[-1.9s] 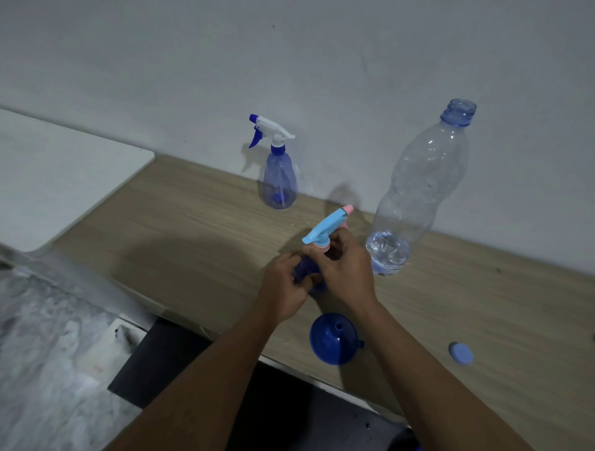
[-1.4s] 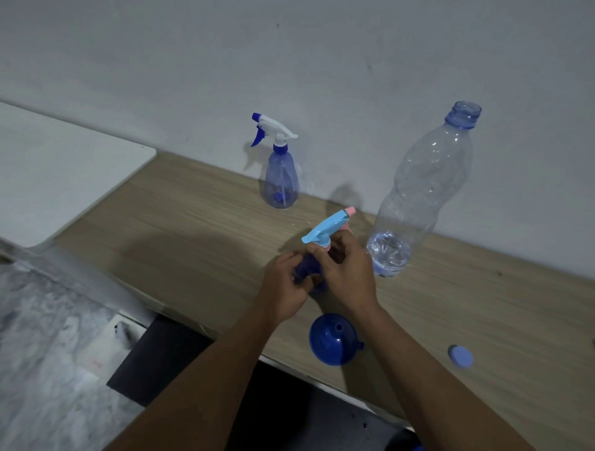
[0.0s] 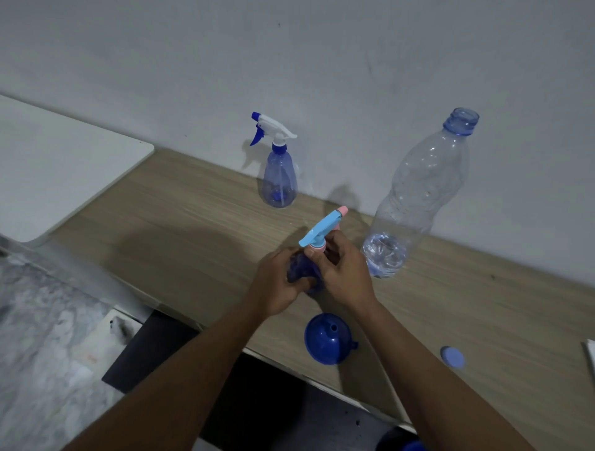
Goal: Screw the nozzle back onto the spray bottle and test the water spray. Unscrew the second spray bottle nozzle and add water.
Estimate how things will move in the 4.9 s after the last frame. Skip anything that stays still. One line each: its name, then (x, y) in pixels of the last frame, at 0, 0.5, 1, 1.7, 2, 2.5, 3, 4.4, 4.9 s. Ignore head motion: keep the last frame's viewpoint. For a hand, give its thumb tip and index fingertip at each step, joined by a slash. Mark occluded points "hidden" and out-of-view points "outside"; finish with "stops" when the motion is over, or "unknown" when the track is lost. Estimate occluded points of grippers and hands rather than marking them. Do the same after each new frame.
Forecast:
round purple spray bottle with light blue and pink nozzle: (306, 264) (305, 264) (303, 263) (271, 325) (261, 360) (264, 369) (217, 272) (222, 165) (224, 165)
left hand: (315, 281)/(308, 253) (312, 280)/(311, 249) (297, 290)/(305, 270) (155, 278)/(141, 260) (123, 296)/(108, 270) (110, 303)/(99, 273) (156, 288)/(153, 245) (217, 177)/(222, 166) (240, 181)/(239, 175)
right hand: (311, 249)/(313, 241) (307, 245)/(310, 239) (299, 241)/(324, 216) (223, 256)/(232, 268) (199, 304)/(225, 308) (196, 306)/(222, 313) (168, 205)/(163, 218) (208, 125)/(216, 113) (248, 113)/(255, 86)

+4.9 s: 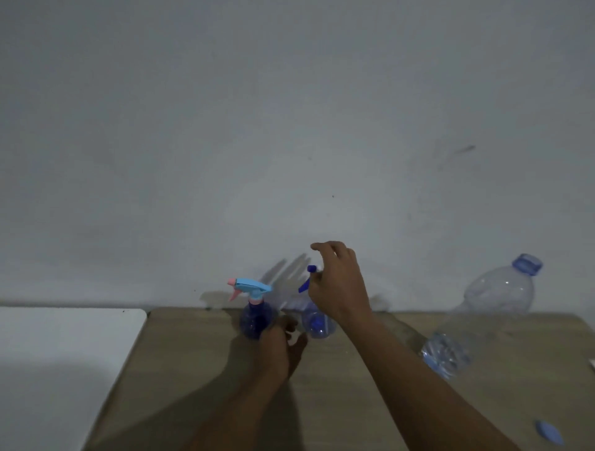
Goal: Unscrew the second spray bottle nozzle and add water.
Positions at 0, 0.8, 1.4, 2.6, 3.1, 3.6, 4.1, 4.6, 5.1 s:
translucent blue tapered spray bottle: (317, 320) (374, 375) (416, 407) (404, 400) (413, 400) (415, 396) (414, 401) (430, 405) (434, 407)
white and blue spray nozzle with tube: (311, 276) (389, 329) (438, 370) (449, 373) (461, 374) (469, 382) (486, 363) (578, 324) outside
left hand: (306, 335)/(297, 326) (396, 393)/(368, 367) (432, 427)/(426, 398) (431, 426)/(428, 386) (441, 425)/(426, 384) (438, 426)/(428, 405) (432, 424)/(425, 400) (447, 427)/(437, 391) (440, 413)/(445, 414)
right hand: (319, 275)/(314, 246) (401, 341)/(394, 331) (439, 395)/(449, 377) (440, 387)/(446, 369) (458, 394)/(447, 360) (445, 411)/(443, 342) (447, 382)/(460, 339) (507, 328)/(524, 282) (525, 342)/(535, 296)

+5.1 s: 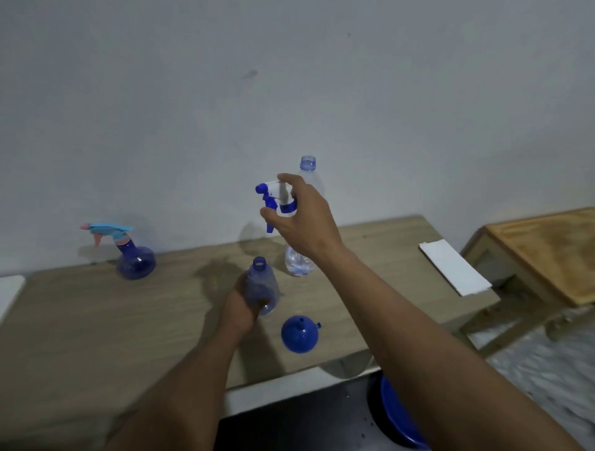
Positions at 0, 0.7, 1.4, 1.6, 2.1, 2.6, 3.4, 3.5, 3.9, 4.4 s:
white and blue spray nozzle with tube: (277, 192) (326, 292) stops
blue plastic funnel: (300, 334) (300, 334) (294, 334) (291, 335) (279, 256) (255, 240) (255, 250) stops
large clear plastic water bottle: (308, 191) (308, 191) (308, 191) (308, 191) (308, 191) (308, 191) (308, 191) (308, 191) (300, 211) (296, 216)
left hand: (263, 289)/(265, 288) (273, 298)/(263, 272) (268, 300)/(258, 275) (267, 300)/(255, 276) (265, 298)/(255, 276) (263, 300)/(252, 278) (281, 272)/(224, 251) (281, 265)/(223, 241) (275, 256)/(233, 233) (274, 256)/(234, 234)
right hand: (264, 208)/(279, 177) (326, 300)/(330, 285) (291, 342)/(288, 315) (300, 344)/(288, 320) (272, 266)/(282, 237) (253, 258)/(267, 219) (288, 214)/(306, 190) (293, 203)/(324, 173) (292, 204)/(310, 173) (278, 211)/(271, 169)

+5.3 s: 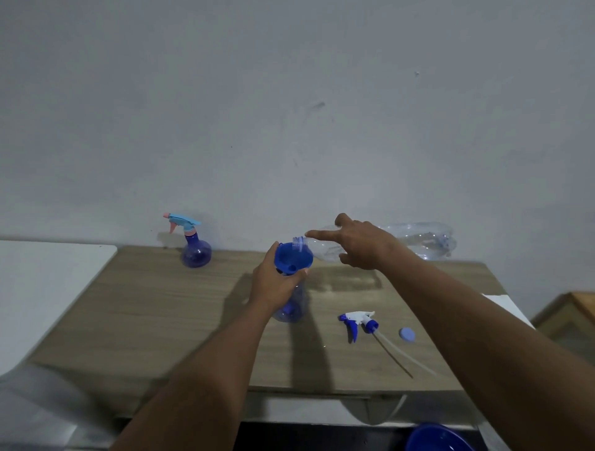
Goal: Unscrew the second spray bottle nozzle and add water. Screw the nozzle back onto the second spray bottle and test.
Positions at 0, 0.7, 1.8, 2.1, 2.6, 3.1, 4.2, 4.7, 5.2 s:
blue plastic funnel: (293, 259) (292, 258) (293, 258) (293, 259) (288, 256) (285, 258) (323, 281) (317, 336) (317, 344)
large clear plastic water bottle: (383, 242) (391, 235) (342, 239) (339, 239) (342, 230) stops
left hand: (307, 272)/(289, 248) (309, 271)/(285, 245) (308, 270)/(279, 243) (309, 271)/(280, 243) (302, 287)/(283, 270) (286, 293)/(284, 282) (301, 288)/(287, 277) (294, 290)/(282, 277) (295, 289)/(283, 277)
right hand: (341, 248)/(309, 225) (346, 247)/(311, 230) (339, 228)/(351, 196) (333, 233)/(356, 193) (283, 263)/(291, 227) (281, 269)/(284, 243) (312, 296)/(324, 270) (303, 347)/(320, 325) (333, 331)/(338, 305)

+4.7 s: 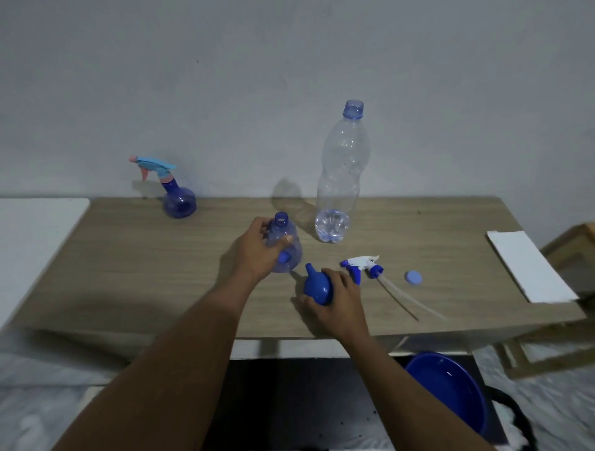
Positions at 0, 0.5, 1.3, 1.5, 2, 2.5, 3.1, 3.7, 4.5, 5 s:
white and blue spray nozzle with tube: (362, 265) (362, 265) (373, 230) (363, 169) (281, 87) (264, 96) (263, 178) (259, 181) (258, 180) (270, 178)
left hand: (290, 239)/(276, 225) (291, 238)/(277, 225) (291, 238)/(278, 224) (292, 241)/(278, 224) (282, 246)/(278, 230) (285, 246)/(279, 225) (275, 238)/(281, 234) (283, 245)/(281, 230) (280, 252)/(279, 234) (275, 248)/(279, 234)
right hand: (303, 299)/(320, 274) (335, 280)/(340, 252) (367, 246)/(368, 231) (352, 195)/(358, 180) (287, 136)/(300, 118) (277, 148)/(287, 128) (275, 213)/(276, 200) (282, 218)/(280, 208) (276, 219)/(282, 217) (278, 219)/(280, 212)

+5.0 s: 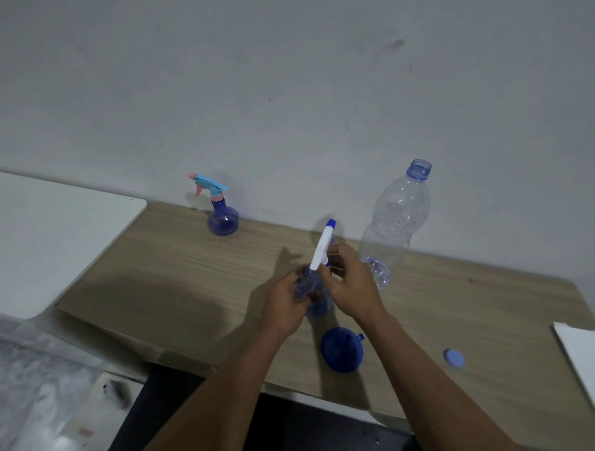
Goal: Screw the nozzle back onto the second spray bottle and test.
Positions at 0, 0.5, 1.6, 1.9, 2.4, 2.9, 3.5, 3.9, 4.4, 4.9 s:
translucent blue tapered spray bottle: (314, 293) (311, 293) (311, 290) (310, 290) (311, 290) (308, 292) (305, 289) (307, 293) (294, 304) (291, 427)
white and blue spray nozzle with tube: (323, 246) (323, 248) (326, 247) (326, 248) (325, 248) (324, 247) (320, 245) (324, 249) (310, 240) (254, 320)
left hand: (307, 292)/(314, 279) (306, 299)/(316, 275) (307, 295)/(317, 274) (306, 298)/(316, 273) (308, 296)/(315, 272) (315, 308)/(310, 272) (314, 305)/(308, 276) (310, 307)/(307, 280) (298, 310)/(280, 281) (192, 328)/(176, 306)
right hand: (316, 265)/(320, 257) (309, 268)/(326, 260) (314, 269)/(321, 258) (313, 267)/(320, 256) (309, 268)/(322, 257) (315, 267)/(314, 264) (312, 264)/(310, 259) (305, 267)/(342, 239) (293, 262)/(300, 246) (245, 347)/(249, 342)

